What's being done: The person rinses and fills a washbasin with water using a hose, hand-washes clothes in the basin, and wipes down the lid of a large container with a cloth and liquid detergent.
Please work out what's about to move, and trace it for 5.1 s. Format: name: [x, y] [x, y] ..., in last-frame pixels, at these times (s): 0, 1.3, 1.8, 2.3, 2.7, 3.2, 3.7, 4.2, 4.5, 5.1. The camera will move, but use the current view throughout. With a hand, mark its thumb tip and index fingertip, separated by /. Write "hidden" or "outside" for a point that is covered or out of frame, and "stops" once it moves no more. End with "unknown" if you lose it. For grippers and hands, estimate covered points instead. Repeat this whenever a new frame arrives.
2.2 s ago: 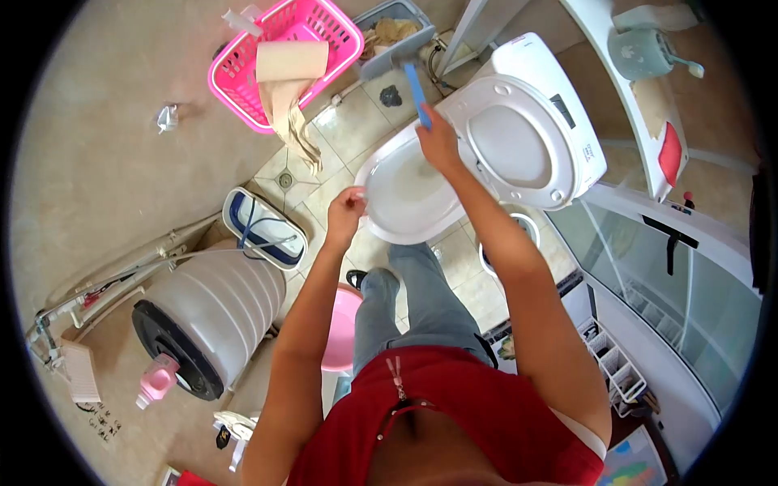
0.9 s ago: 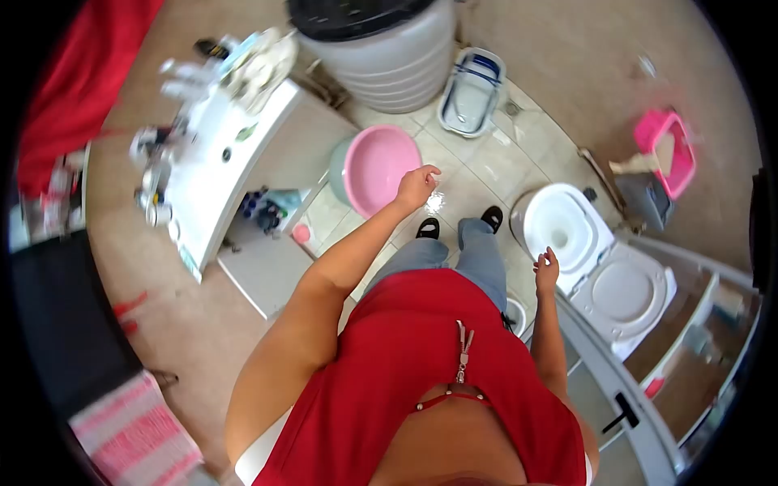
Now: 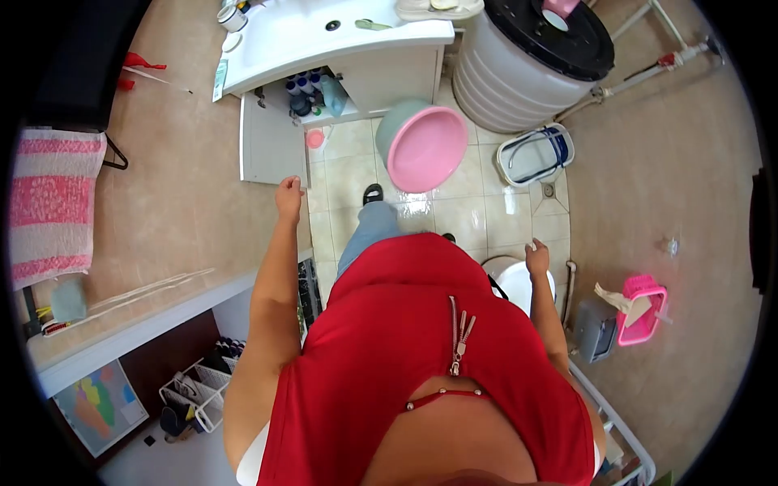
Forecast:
left hand: [297, 179]/[297, 179] [269, 57]/[273, 57] outside/[297, 0] outside outside outside outside outside outside [369, 24]/[369, 28]
right hand: [527, 246]/[535, 240] [382, 50]/[386, 29] outside outside outside outside outside outside outside [455, 71]/[465, 73]

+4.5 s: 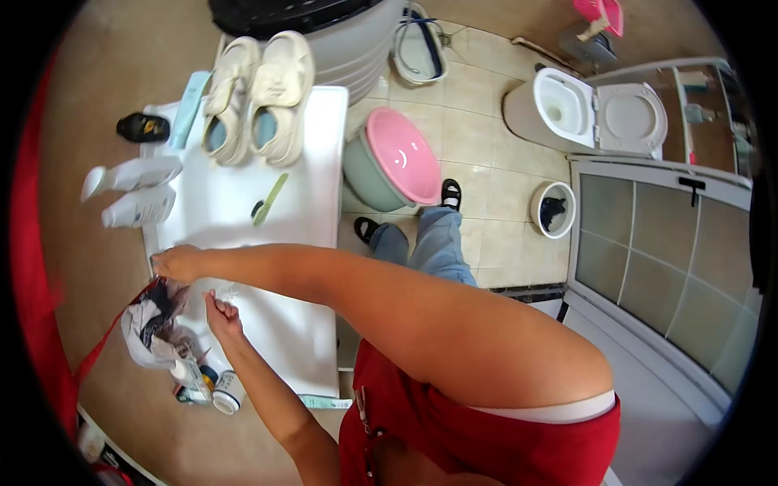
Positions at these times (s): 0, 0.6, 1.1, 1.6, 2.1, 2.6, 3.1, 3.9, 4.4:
pink plastic basin: [402, 156] [402, 156] [415, 153] [404, 156] [410, 149] [461, 119] [483, 121] [488, 114] [490, 112]
left hand: [204, 294]/[212, 292] [295, 213]/[294, 213] [326, 186]/[302, 189] [323, 183]/[299, 188] [311, 193]/[291, 198] [321, 182]/[304, 188] [322, 181]/[299, 191] [332, 239]/[298, 233] [332, 239]/[298, 233]
right hand: [158, 277]/[160, 267] [408, 107]/[413, 95] [408, 175]/[413, 178] [418, 186]/[411, 202] [433, 173]/[433, 175] [496, 153]/[495, 156] [533, 153]/[533, 155] [541, 140]/[541, 142] [553, 144]/[552, 144]

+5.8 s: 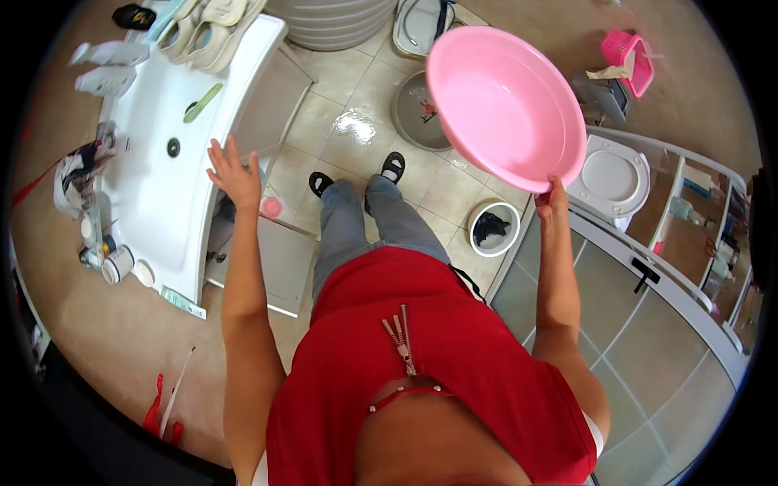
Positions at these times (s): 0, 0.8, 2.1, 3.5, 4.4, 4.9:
pink plastic basin: [506, 109] [559, 124] stops
gray-green basin with orange picture: [422, 111] [422, 111] [438, 102] [166, 192] stops
left hand: [252, 154]/[231, 135] [268, 141]/[241, 113] [268, 143]/[236, 116] [136, 274]/[142, 258] [134, 260]/[140, 250] [126, 277]/[137, 276]
right hand: [549, 173]/[548, 172] [511, 147]/[496, 150] [447, 125]/[445, 128] [172, 158]/[184, 159] [156, 162]/[162, 164] [287, 14]/[280, 12]

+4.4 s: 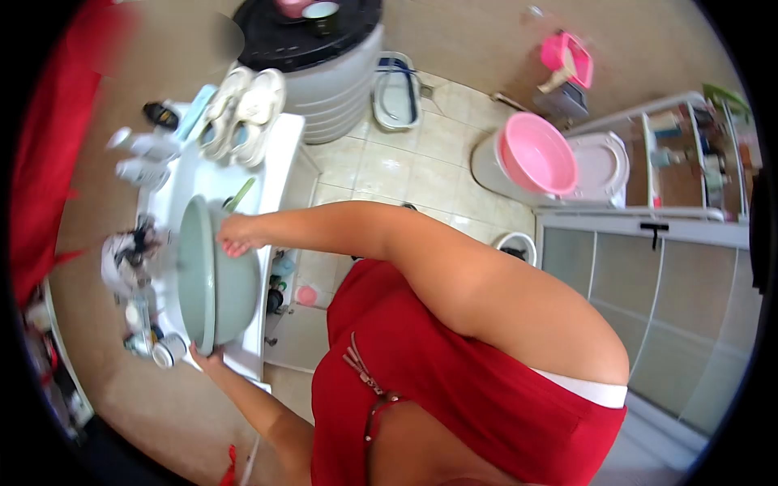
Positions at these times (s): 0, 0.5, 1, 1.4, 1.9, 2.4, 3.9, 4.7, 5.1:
white plastic basin: [515, 250] [515, 250] [515, 250] [515, 250] [515, 250] [515, 250] [515, 250] [501, 241] [474, 207]
dark wet garment: [514, 253] [514, 253] [514, 253] [514, 253] [514, 253] [514, 253] [514, 253] [503, 238] [471, 204]
left hand: [189, 342]/[194, 333] [184, 356]/[193, 357] [205, 281]/[209, 292] [265, 335]/[269, 337] [289, 316]/[292, 324] [307, 257]/[298, 254] [475, 217]/[472, 216] [443, 212]/[442, 212] [447, 204]/[440, 203]
right hand: [216, 240]/[221, 244] [315, 109]/[307, 109] outside outside outside [470, 52]/[467, 36] [517, 239]/[518, 245] [481, 240]/[486, 240] [449, 219]/[452, 215]

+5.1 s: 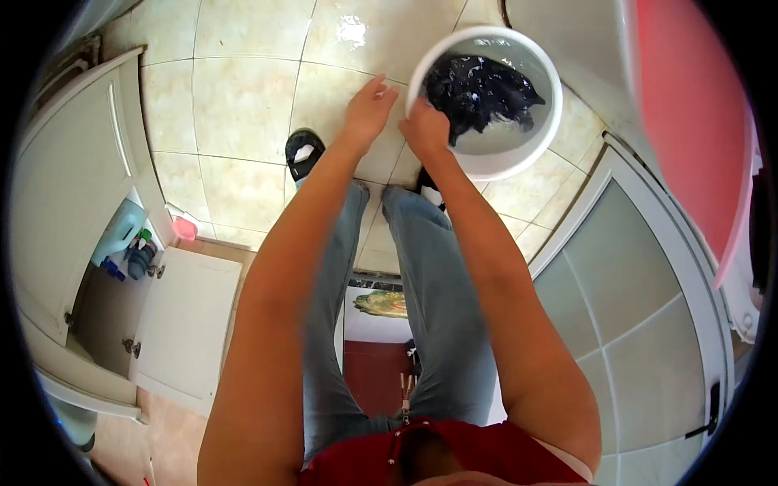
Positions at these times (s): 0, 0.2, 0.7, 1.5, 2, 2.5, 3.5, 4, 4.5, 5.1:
white plastic basin: [484, 103] [451, 63] [353, 43] [275, 235] hidden hidden hidden hidden hidden hidden
dark wet garment: [479, 94] [437, 53] [335, 41] [284, 181] outside hidden hidden hidden hidden hidden
left hand: [395, 87]/[382, 76] [376, 49]/[364, 39] [270, 58]/[275, 71] [177, 248]/[197, 268] unknown
right hand: [407, 119]/[418, 109] [370, 95]/[377, 87] [455, 32]/[484, 22] [548, 190]/[536, 148] unknown

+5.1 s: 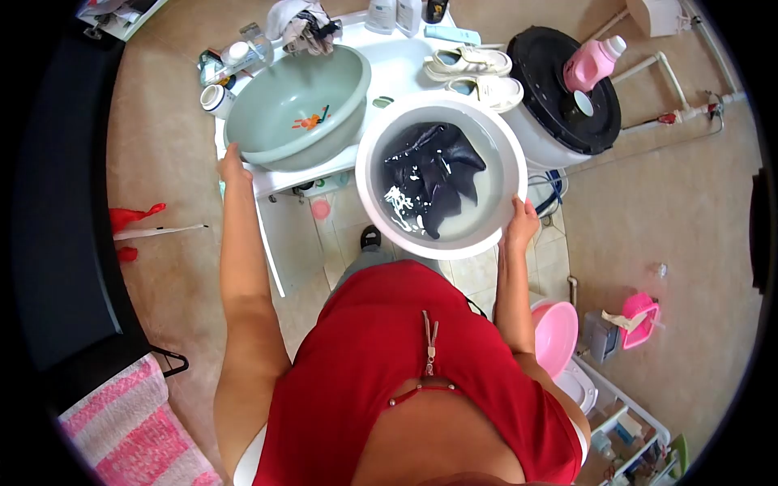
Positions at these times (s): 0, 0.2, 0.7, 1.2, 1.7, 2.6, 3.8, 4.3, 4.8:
white plastic basin: [441, 175] [442, 175] [442, 174] [425, 153] [397, 126] [379, 99] [477, 221] [531, 308] [507, 376]
dark wet garment: [432, 174] [432, 172] [430, 170] [419, 148] [391, 120] [293, 90] [293, 90] hidden hidden
left hand: [234, 142]/[230, 148] [305, 147]/[297, 141] [369, 145]/[362, 148] [336, 119]/[340, 128] [311, 97]/[322, 106] [311, 95]/[327, 99] [446, 155]/[445, 144] [534, 255]/[533, 248] [547, 324]/[540, 321]
right hand: [516, 197]/[514, 192] [516, 196]/[515, 192] [519, 190]/[518, 184] [530, 152]/[525, 142] [501, 103]/[495, 93] [446, 23]/[440, 27] [509, 271]/[510, 264] [528, 349]/[523, 344] [487, 412]/[484, 407]

